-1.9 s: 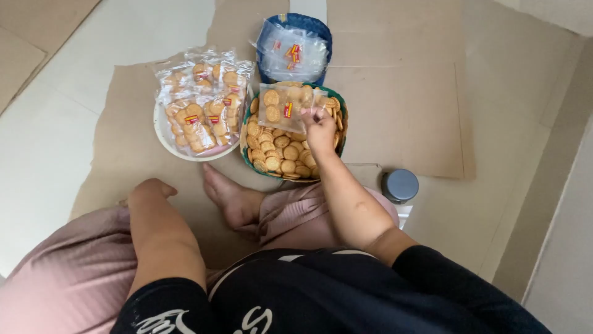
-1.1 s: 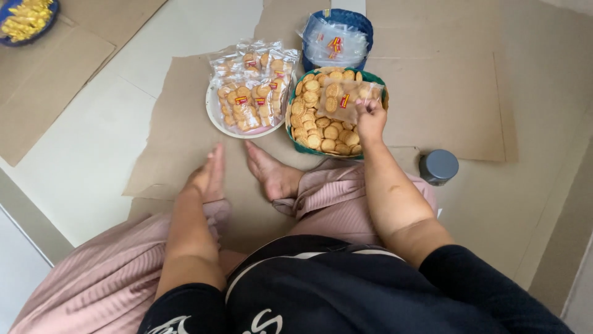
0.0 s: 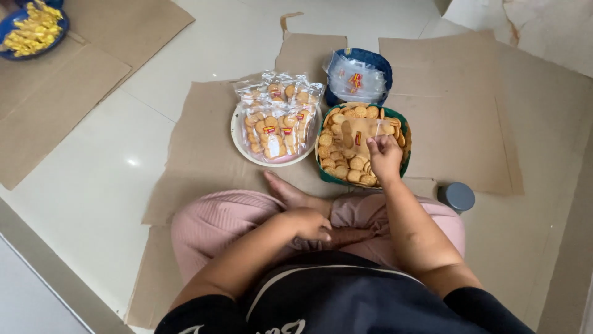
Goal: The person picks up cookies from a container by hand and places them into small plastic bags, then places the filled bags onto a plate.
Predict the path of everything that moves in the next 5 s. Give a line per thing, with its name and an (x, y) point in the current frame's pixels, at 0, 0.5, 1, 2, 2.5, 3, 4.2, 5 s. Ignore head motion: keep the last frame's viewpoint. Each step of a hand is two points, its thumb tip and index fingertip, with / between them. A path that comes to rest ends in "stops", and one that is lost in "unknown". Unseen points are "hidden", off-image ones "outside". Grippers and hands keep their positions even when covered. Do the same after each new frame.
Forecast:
clear plastic cookie bag with red label: (364, 136) (374, 128) (386, 94) (344, 123) (341, 131) (339, 128) (327, 124) (329, 128)
round golden cookie: hidden hidden hidden hidden hidden hidden (379, 110) (364, 121)
left hand: (328, 240)/(329, 232) (322, 204)/(324, 193) (321, 110)/(319, 89) (325, 132)/(331, 122) (323, 141)/(333, 128) (323, 142)/(327, 129) (300, 130)/(309, 127) (302, 131)/(312, 133)
right hand: (368, 141)/(371, 144) (385, 123)/(392, 126) (412, 90)/(411, 92) (371, 108)/(377, 109) (367, 122)/(373, 122) (368, 116)/(373, 120) (384, 112)/(391, 108) (368, 120)/(379, 115)

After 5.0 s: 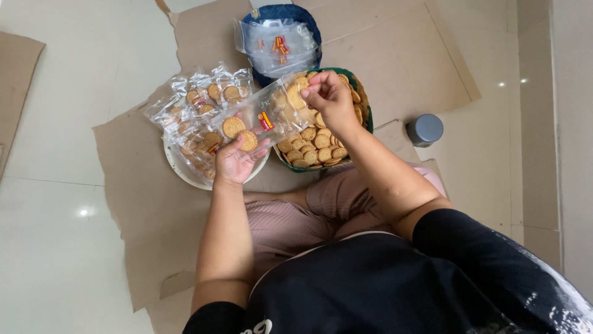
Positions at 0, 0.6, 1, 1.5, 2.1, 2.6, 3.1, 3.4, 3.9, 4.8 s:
clear plastic cookie bag with red label: (264, 119) (265, 117) (264, 119) (265, 120) (268, 122) (270, 120) (270, 123) (268, 127) (239, 113) (252, 118)
round golden cookie: (297, 95) (272, 122) (268, 126) (260, 124) (262, 124) (262, 124) (258, 126) (259, 126) (226, 118) (238, 122)
left hand: (237, 134)/(249, 130) (247, 132)/(251, 131) (250, 133)/(246, 136) (250, 131)/(252, 129) (249, 131)/(256, 132) (241, 127)/(259, 130) (235, 127)/(252, 127) (252, 132)/(257, 130) (220, 126)/(228, 123) (235, 132)/(242, 126)
right hand: (302, 92)/(311, 81) (287, 125)/(286, 112) (282, 135)/(285, 123) (289, 133)/(276, 119) (294, 132)/(278, 117) (296, 133)/(276, 116) (291, 136)/(272, 117) (297, 141)/(273, 119) (288, 126)/(287, 123) (308, 86)/(313, 77)

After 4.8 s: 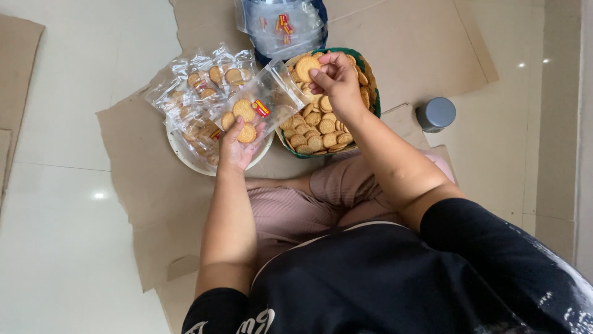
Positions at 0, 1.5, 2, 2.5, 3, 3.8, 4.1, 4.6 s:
clear plastic cookie bag with red label: (258, 107) (270, 116) (272, 117) (274, 118) (260, 105) stops
round golden cookie: (244, 110) (258, 115) (260, 114) (261, 116) (244, 109) stops
round golden cookie: (308, 69) (274, 125) (270, 130) (270, 130) (258, 119) stops
left hand: (240, 121)/(248, 115) (255, 122)/(256, 120) (258, 124)/(257, 120) (262, 124)/(259, 120) (246, 115)/(249, 116) stops
right hand: (315, 72)/(320, 63) (291, 124)/(278, 107) (297, 129)/(277, 114) (298, 126)/(283, 113) (303, 133)/(302, 111) (321, 125)/(321, 122) (319, 125)/(320, 123) (316, 121)/(316, 119)

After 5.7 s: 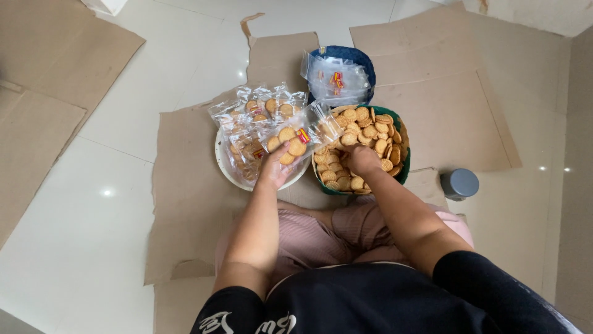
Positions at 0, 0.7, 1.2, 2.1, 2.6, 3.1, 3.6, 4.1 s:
right hand: (350, 157)/(345, 154) (347, 156)/(349, 151) (349, 148)/(352, 139) stops

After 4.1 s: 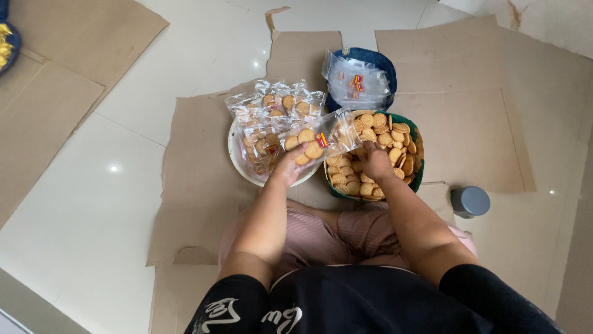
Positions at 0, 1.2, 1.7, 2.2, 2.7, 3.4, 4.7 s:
clear plastic cookie bag with red label: (320, 139) (318, 139) (317, 139) (319, 139) (320, 140) (323, 144) (332, 152)
round golden cookie: (306, 136) (304, 137) (304, 136) (306, 135) (306, 137) (311, 139) (318, 143)
round golden cookie: (313, 149) (311, 150) (312, 149) (313, 148) (313, 150) (317, 152) (322, 159)
round golden cookie: hidden hidden hidden hidden (373, 130) (369, 131) (339, 153)
left hand: (308, 143)/(304, 142) (306, 144)/(301, 143) (306, 143)/(301, 141) (308, 143)/(303, 142) (309, 144)/(304, 142) (312, 146)/(307, 144) (318, 151)/(314, 147)
right hand: (362, 156)/(364, 146) (362, 154)/(361, 140) (360, 153)/(362, 142) (363, 151)/(362, 144) (374, 131)/(376, 129) (374, 130)/(374, 124) (350, 158)/(345, 152)

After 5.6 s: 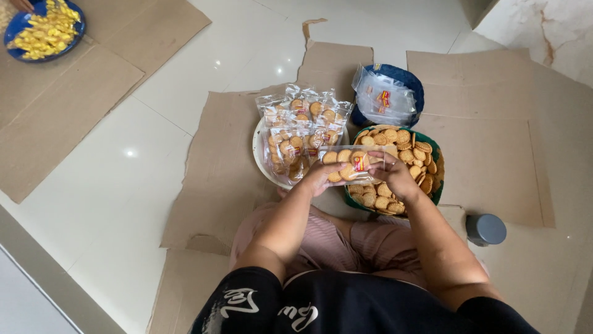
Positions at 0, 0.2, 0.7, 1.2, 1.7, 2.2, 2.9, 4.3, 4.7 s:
clear plastic cookie bag with red label: (357, 164) (358, 164) (351, 152) (345, 147) (339, 143) (336, 145) (342, 150) (348, 162) (346, 162)
round golden cookie: (345, 157) (346, 156) (335, 150) (331, 145) (326, 142) (323, 144) (326, 147) (334, 154) (333, 154)
round golden cookie: (348, 172) (350, 171) (341, 163) (340, 158) (335, 154) (331, 157) (331, 161) (338, 172) (336, 171)
round golden cookie: (359, 161) (361, 159) (350, 152) (345, 146) (341, 141) (338, 144) (340, 150) (345, 161) (343, 160)
round golden cookie: hidden hidden hidden hidden hidden hidden (398, 142) (366, 172) (361, 170)
left hand: (346, 165)/(341, 161) (348, 167)/(343, 162) (338, 157)/(335, 157) (332, 152)/(332, 153) (329, 148)/(329, 150) (326, 155)/(324, 152) (327, 159)/(323, 156) (336, 169)/(330, 160) (337, 169)/(330, 157)
right hand: (370, 173)/(371, 151) (371, 169)/(372, 156) (407, 145)/(403, 142) (369, 191)/(371, 174) (363, 189)/(367, 184) (385, 166)/(386, 160) (403, 145)/(407, 137) (365, 172)/(366, 168) (363, 167)/(363, 168)

